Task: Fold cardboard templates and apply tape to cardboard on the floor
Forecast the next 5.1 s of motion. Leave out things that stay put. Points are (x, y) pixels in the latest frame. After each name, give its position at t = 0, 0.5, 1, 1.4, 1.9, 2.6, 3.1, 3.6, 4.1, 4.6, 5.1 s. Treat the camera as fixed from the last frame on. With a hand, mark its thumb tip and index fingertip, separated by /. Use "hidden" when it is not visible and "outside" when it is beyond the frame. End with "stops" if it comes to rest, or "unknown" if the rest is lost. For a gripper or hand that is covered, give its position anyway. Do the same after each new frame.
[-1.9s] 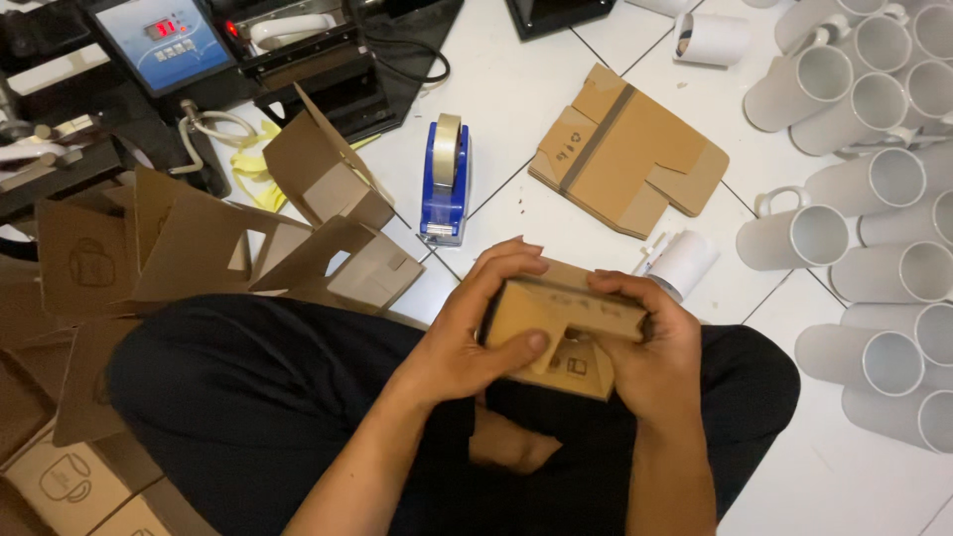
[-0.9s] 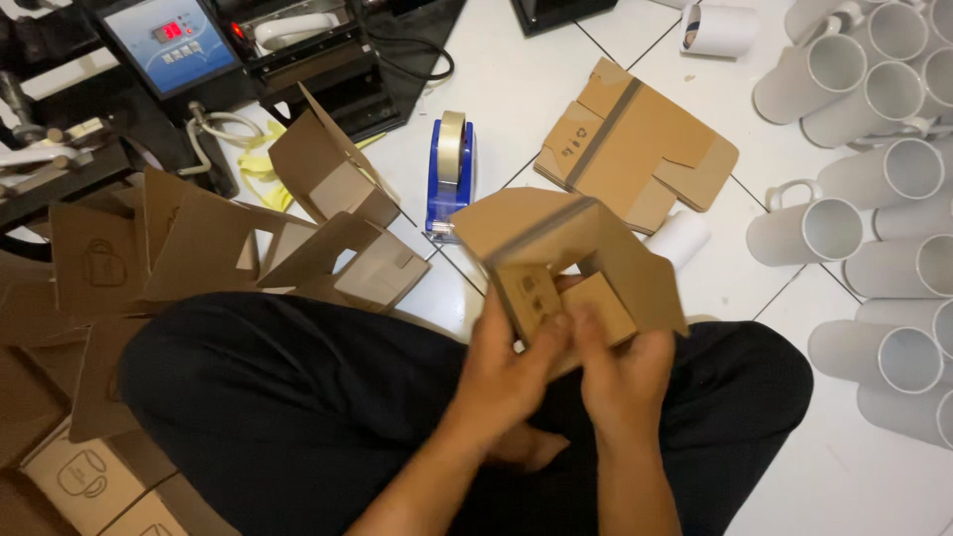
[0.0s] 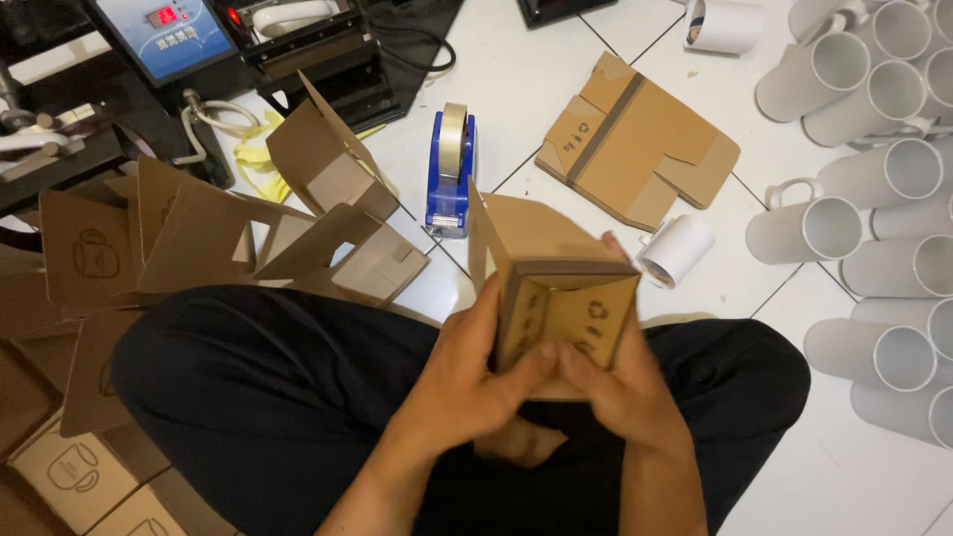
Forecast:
brown cardboard mug box: (554, 298) (524, 308) (371, 289) (336, 276) (353, 281) (351, 283) (401, 270) (472, 265) (467, 274) (458, 262) (478, 272)
blue tape dispenser: (450, 170) (450, 170) (450, 170) (449, 166) (488, 182) (462, 172) (457, 166) stops
left hand: (543, 353)/(538, 281) (539, 342)/(525, 316) (317, 349)/(344, 276) (269, 338)/(288, 253) (286, 334)/(311, 250) (298, 336)/(306, 237) (434, 348)/(444, 299) (534, 363)/(525, 350) (539, 343)/(526, 348) (513, 320)/(500, 337) (513, 316)/(507, 313)
right hand: (571, 355)/(617, 250) (601, 324)/(596, 256) (479, 238)/(471, 198) (466, 217)/(471, 224) (515, 241)/(516, 240) (500, 245)/(504, 238) (572, 283)/(572, 262) (556, 360)/(579, 316) (536, 347)/(580, 262) (516, 334)/(555, 278) (520, 325)/(561, 241)

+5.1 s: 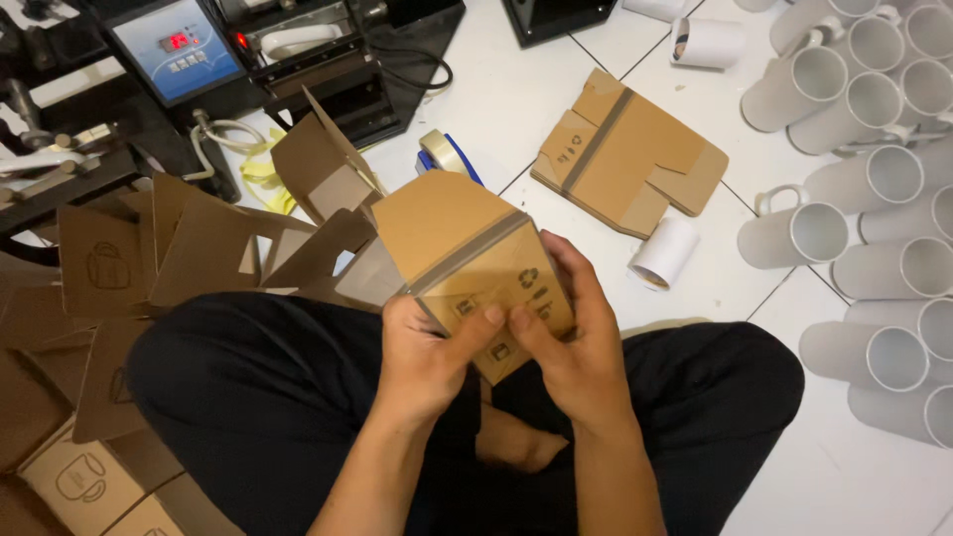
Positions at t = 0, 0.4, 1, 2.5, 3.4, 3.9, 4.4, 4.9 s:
brown cardboard mug box: (474, 271) (528, 317) (491, 302) (494, 275) stops
brown cardboard mug box: (628, 153) (628, 153) (628, 153) (663, 344) (666, 320) (634, 311) (615, 300) (630, 296)
left hand: (507, 314)/(502, 312) (512, 407)/(511, 366) (471, 306)/(455, 271) (566, 417)/(644, 200) (637, 400)/(617, 209) (566, 337)/(574, 229) (588, 330)/(591, 233) (583, 329)/(627, 269)
right hand: (515, 323)/(552, 244) (658, 349)/(574, 306) (496, 390)/(534, 279) (718, 308)/(693, 299) (815, 432)/(764, 278) (810, 409)/(753, 260) (642, 335)/(684, 275) (747, 370)/(673, 290)

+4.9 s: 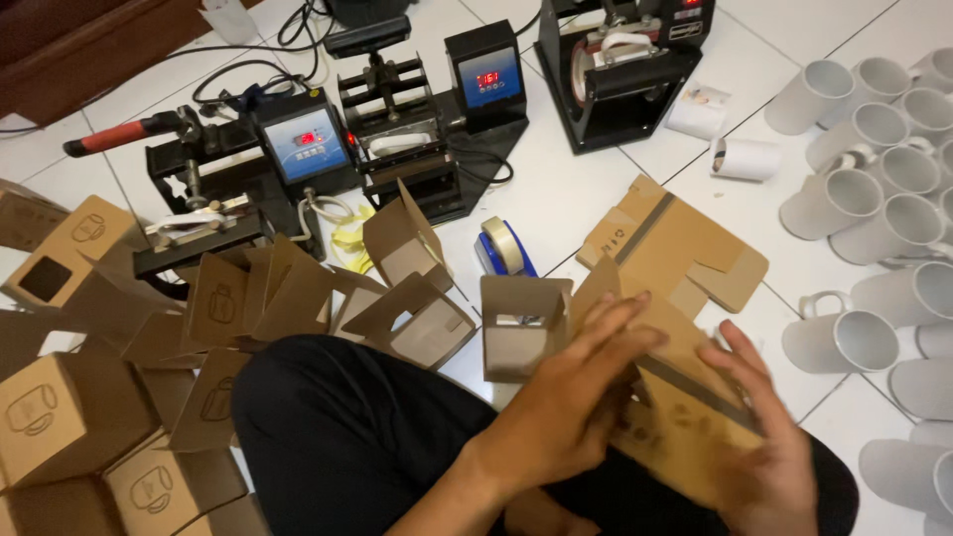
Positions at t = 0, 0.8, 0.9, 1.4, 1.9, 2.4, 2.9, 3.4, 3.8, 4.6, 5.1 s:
brown cardboard mug box: (523, 328) (523, 328) (523, 328) (523, 328) (523, 328) (523, 328) (523, 328) (525, 376) (526, 407) stops
brown cardboard mug box: (670, 380) (659, 339) (661, 347) (679, 345) (683, 336) (662, 381) (332, 232) (313, 268) (350, 279) (355, 279) (351, 272)
left hand: (621, 394)/(659, 345) (663, 414)/(656, 371) (652, 432)/(665, 381) (677, 410)/(668, 385) (674, 423)/(672, 375) (650, 464)/(695, 433) (264, 345)/(250, 230) (277, 336)/(227, 289) (303, 381)/(300, 288) (306, 378)/(311, 288) (300, 371)/(308, 283)
right hand: (773, 450)/(706, 372) (697, 397)/(704, 370) (699, 401)/(706, 380) (709, 402)/(749, 365) (721, 422)/(759, 379) (757, 435)/(772, 401) (606, 312)/(599, 302) (582, 329)/(566, 335) (528, 286)/(543, 304) (528, 317)/(529, 314) (525, 336)/(526, 336)

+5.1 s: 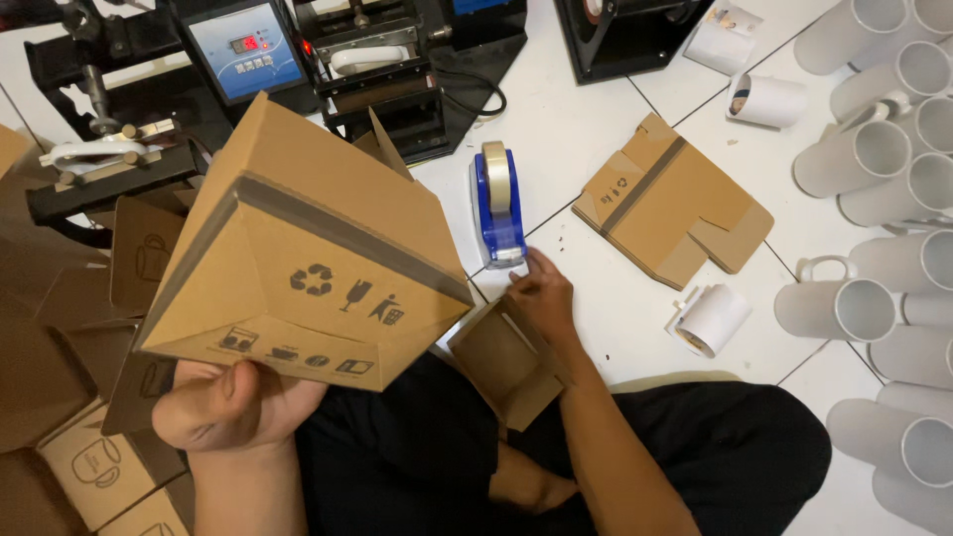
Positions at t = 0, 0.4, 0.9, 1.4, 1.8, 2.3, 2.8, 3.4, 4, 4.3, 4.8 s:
brown cardboard mug box: (305, 256) (378, 265) (611, 328) (635, 337) (642, 330) (600, 299) (642, 318) (755, 364) (613, 307) stops
brown cardboard mug box: (673, 199) (673, 199) (673, 199) (673, 199) (673, 199) (673, 199) (673, 199) (673, 199) (673, 199) (691, 204) (710, 199)
left hand: (243, 386)/(247, 266) (341, 382)/(343, 252) (536, 396)/(577, 333) (629, 467)/(638, 373) (653, 458)/(654, 376) (613, 380)/(596, 388) (599, 382)/(589, 322) (632, 425)/(639, 349) (479, 358)/(499, 306) (484, 347)/(500, 300) (472, 346)/(485, 303)
right hand: (512, 299)/(513, 300) (614, 284)/(615, 271) (684, 422)/(748, 369) (628, 425)/(711, 318) (633, 415)/(711, 316) (607, 379)/(654, 304) (622, 391)/(689, 284) (761, 461)/(752, 378) (629, 386)/(640, 317) (637, 258)/(686, 277) (679, 262)/(704, 264)

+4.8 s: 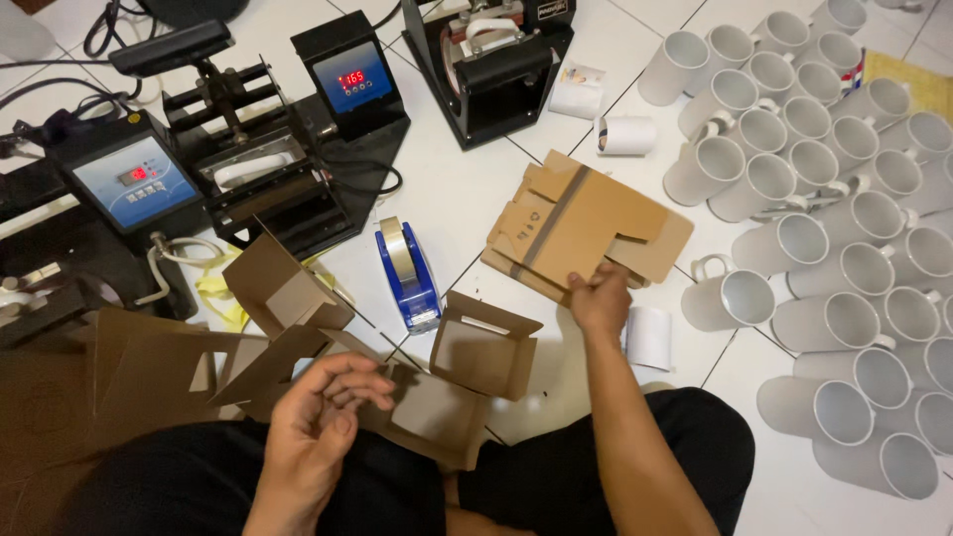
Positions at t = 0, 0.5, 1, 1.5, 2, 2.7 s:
brown cardboard mug box: (588, 226) (758, 323) hidden hidden outside outside
left hand: (352, 422)/(374, 374) (413, 424)/(378, 297) outside/(599, 345) outside/(441, 342) (451, 498)/(424, 355) (498, 437)/(479, 325)
right hand: (581, 287)/(603, 283) (770, 332)/(768, 302) (645, 366)/(670, 413) (646, 426)/(648, 424) outside/(621, 340) (579, 410)/(585, 366)

